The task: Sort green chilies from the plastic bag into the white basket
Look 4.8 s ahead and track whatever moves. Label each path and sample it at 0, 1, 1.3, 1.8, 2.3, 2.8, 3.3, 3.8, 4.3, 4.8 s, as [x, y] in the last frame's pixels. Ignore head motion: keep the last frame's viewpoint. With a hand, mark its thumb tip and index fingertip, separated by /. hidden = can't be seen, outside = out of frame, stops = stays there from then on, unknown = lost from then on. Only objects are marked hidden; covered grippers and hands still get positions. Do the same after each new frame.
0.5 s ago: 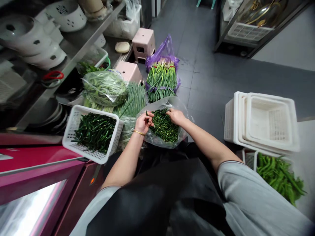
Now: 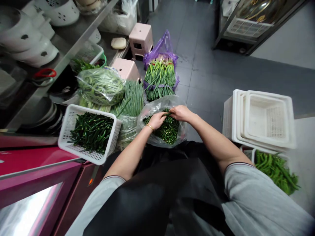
handful of green chilies: [161, 119] [156, 120] [152, 130] [149, 124] [158, 125] [159, 124] [158, 126] [144, 127] [146, 123] [146, 125]
left hand: [166, 117]/[168, 115] [162, 113]/[160, 115] [157, 125]/[157, 124] [154, 121]/[154, 121] [166, 124]/[166, 123] [164, 124]/[164, 120] [165, 128]/[161, 129] [150, 126]/[151, 124] [154, 120]/[152, 122] [155, 121]/[152, 123]
right hand: [171, 115]/[170, 114] [161, 113]/[160, 115] [161, 131]/[161, 137] [172, 122]/[170, 118] [173, 118]/[169, 120] [168, 120]/[170, 120] [164, 123]/[168, 128] [157, 132]/[157, 128] [174, 114]/[174, 112] [172, 124]/[170, 119]

